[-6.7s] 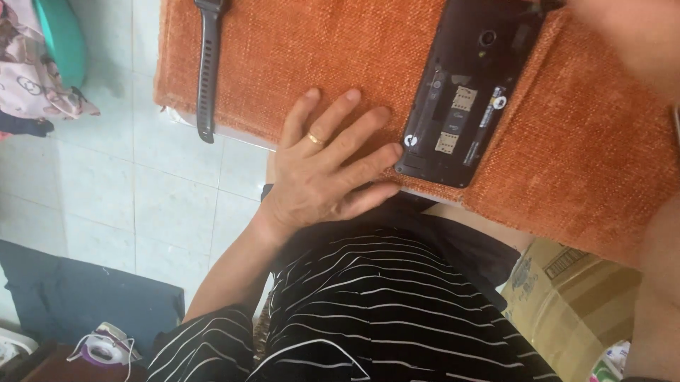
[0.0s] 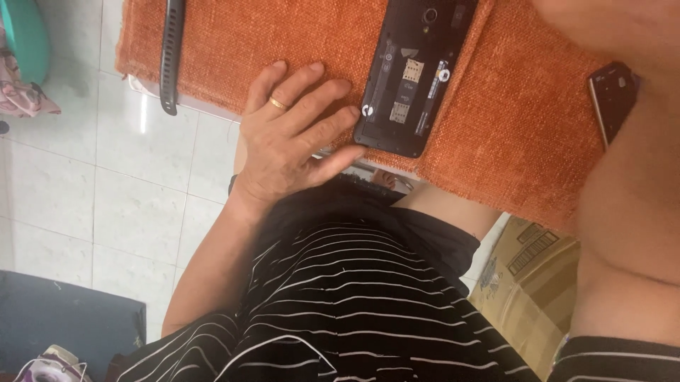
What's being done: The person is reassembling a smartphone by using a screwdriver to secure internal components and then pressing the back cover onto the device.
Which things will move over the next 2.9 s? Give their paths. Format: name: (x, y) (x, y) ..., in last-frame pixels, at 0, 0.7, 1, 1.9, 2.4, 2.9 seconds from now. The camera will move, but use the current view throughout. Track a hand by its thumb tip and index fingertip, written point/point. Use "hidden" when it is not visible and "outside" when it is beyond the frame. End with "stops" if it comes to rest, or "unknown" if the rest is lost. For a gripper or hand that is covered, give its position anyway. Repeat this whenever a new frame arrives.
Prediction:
left hand: (369, 150)/(358, 108) (372, 152)/(356, 118) (372, 150)/(356, 118) (368, 148)/(349, 120) stops

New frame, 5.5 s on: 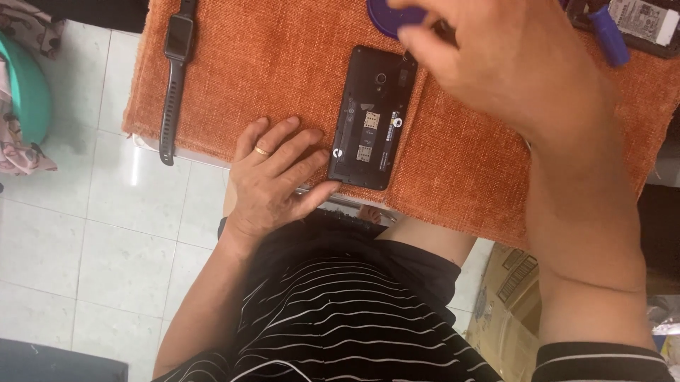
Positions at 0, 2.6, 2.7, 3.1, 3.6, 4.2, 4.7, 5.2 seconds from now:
black precision screwdriver: (438, 29) hidden hidden (438, 17) (492, 4) outside outside outside

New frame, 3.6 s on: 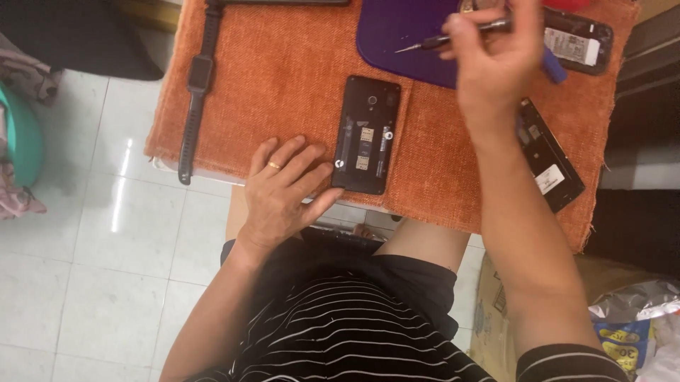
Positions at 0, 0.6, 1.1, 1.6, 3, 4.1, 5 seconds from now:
black precision screwdriver: (455, 37) (469, 19) (479, 14) (460, 28) (448, 52) (436, 48) (446, 58)
right hand: (459, 16)/outside outside outside (468, 5)/outside (455, 30)/(467, 22) (443, 29)/(456, 13) (463, 35)/(470, 32)

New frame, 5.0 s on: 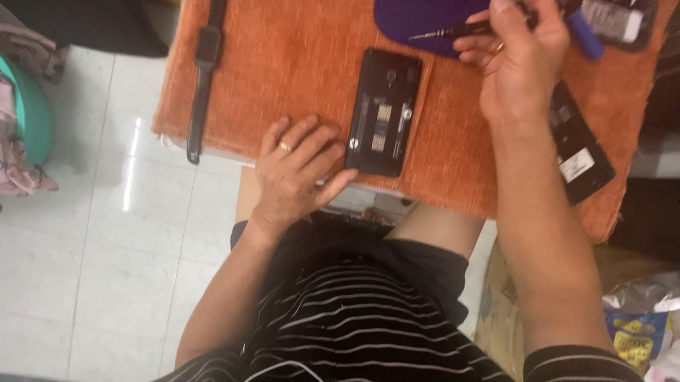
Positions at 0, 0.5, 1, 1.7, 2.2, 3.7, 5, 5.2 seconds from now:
black precision screwdriver: (473, 28) (454, 133) (440, 153) (440, 156) (441, 159) (425, 183) (404, 188) (409, 187)
left hand: (360, 167)/(341, 152) (361, 165)/(343, 148) (361, 165)/(342, 148) (361, 165)/(344, 149) (385, 191)/(382, 172) (369, 183)/(364, 168) (370, 189)/(370, 173) (374, 192)/(376, 173)
right hand: (494, 0)/outside (463, 110)/(478, 84) (448, 131)/(463, 104) (451, 135)/(465, 111) (450, 139)/(466, 115) (443, 171)/(448, 159) (416, 185)/(414, 169) (424, 185)/(426, 168)

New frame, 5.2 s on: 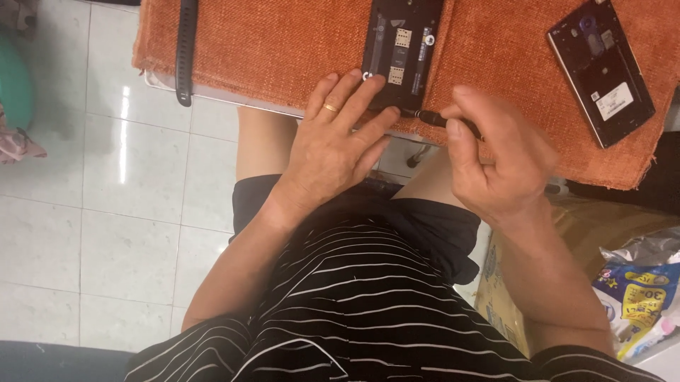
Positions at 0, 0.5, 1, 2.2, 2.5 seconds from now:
black precision screwdriver: (438, 120) (441, 121) (438, 120) (419, 97) hidden
left hand: (391, 135)/(394, 112) (387, 130)/(388, 115) (388, 130)/(389, 114) (375, 124)/(373, 104) (375, 123)/(372, 104)
right hand: (454, 117)/(460, 94) (459, 115)/(469, 90) (455, 113)/(461, 89) (419, 96)/(402, 78) (419, 89)/(400, 85)

